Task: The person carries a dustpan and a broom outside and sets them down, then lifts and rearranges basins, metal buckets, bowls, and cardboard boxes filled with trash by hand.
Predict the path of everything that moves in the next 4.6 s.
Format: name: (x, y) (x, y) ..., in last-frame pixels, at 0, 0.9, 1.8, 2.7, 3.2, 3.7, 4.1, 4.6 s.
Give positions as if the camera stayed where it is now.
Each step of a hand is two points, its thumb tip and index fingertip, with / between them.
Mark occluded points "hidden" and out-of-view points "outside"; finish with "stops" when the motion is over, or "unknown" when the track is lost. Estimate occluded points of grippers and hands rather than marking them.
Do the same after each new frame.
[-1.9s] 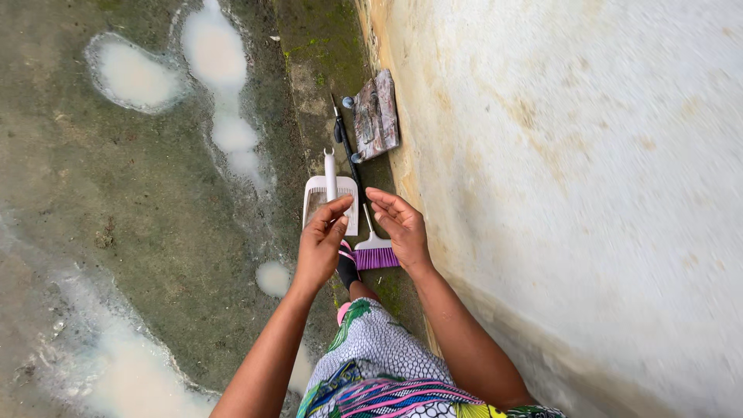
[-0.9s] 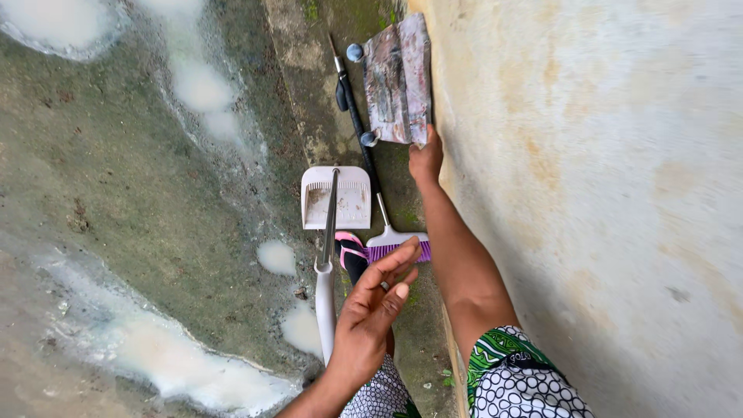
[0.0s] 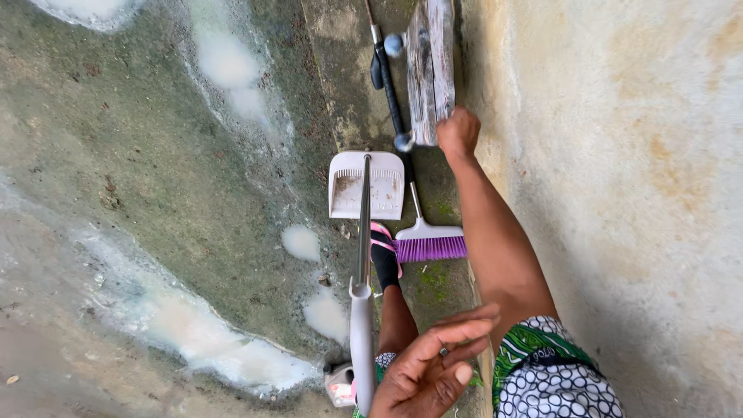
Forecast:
wooden board with caster wheels: (428, 72) (459, 249) (396, 412) outside outside outside outside outside
left hand: (469, 367)/(483, 330) outside outside outside outside outside outside outside
right hand: (444, 120)/(451, 119) (477, 316)/(485, 312) outside outside outside outside outside outside

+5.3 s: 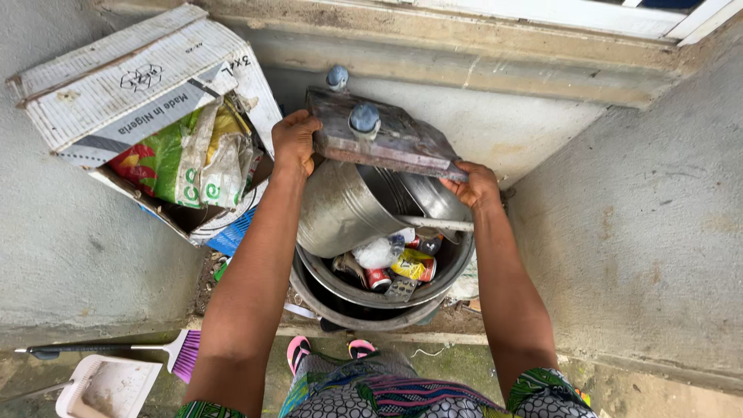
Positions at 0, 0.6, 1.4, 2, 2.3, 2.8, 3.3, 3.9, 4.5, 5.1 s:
wooden board with caster wheels: (381, 134) (379, 125) (385, 118) (382, 121) (382, 121) (382, 121) (382, 121) hidden hidden hidden
left hand: (319, 121)/(310, 110) (327, 127)/(316, 118) (294, 222)/(301, 214) (292, 227)/(303, 210) (276, 268)/(285, 249) (208, 383)/(209, 362) outside outside outside outside
right hand: (461, 163)/(451, 164) (450, 153)/(446, 154) (451, 131)/(461, 129) (353, 230)/(350, 197) (312, 278)/(297, 246) (227, 377)/(209, 365) outside outside outside outside

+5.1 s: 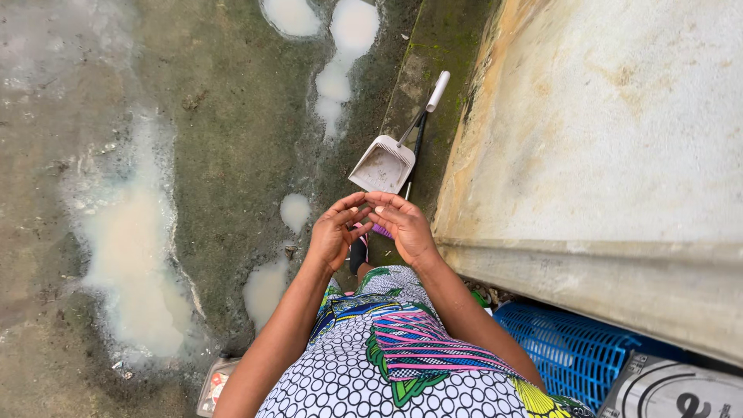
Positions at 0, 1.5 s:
white long-handled dustpan: (383, 165) (372, 142)
left hand: (352, 210)/(361, 195) (335, 169)/(339, 163)
right hand: (382, 208)/(372, 196) (389, 127)/(391, 118)

